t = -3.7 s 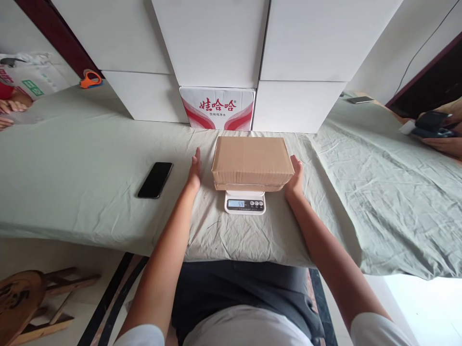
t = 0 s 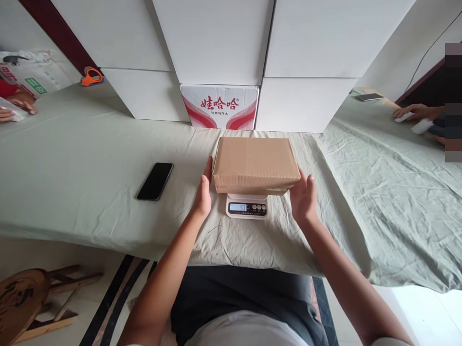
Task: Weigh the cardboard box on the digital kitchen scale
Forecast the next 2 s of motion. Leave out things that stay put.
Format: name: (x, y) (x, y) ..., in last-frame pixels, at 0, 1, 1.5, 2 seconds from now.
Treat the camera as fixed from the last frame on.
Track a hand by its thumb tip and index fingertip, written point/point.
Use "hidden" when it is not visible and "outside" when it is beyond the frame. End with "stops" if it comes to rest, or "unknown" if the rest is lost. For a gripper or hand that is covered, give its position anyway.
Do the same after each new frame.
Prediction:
brown cardboard box: (256, 165) (254, 139) stops
left hand: (202, 175)/(215, 158) (218, 140)/(227, 137) (199, 141)/(208, 133) (215, 143)/(228, 139)
right hand: (311, 173)/(290, 162) (289, 143)/(274, 137) (299, 145)/(302, 138) (286, 147)/(277, 138)

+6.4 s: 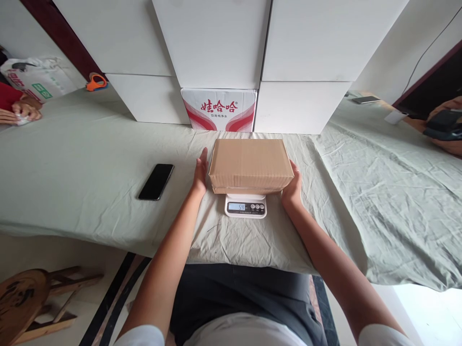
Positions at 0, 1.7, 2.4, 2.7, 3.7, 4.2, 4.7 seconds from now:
brown cardboard box: (251, 165) (249, 138) (250, 143) stops
right hand: (295, 168)/(288, 160) (294, 140)/(269, 135) unknown

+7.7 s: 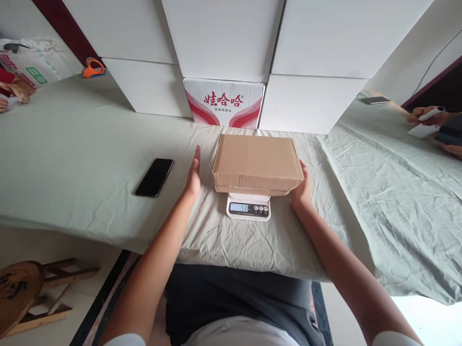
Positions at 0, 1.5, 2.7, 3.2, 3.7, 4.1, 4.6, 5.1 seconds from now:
right hand: (302, 170)/(294, 161) (298, 172)/(287, 170) (298, 172)/(287, 171) (297, 172)/(286, 171) (297, 171)/(286, 171) (305, 177)/(283, 167) (308, 185)/(288, 168) (300, 185)/(283, 173)

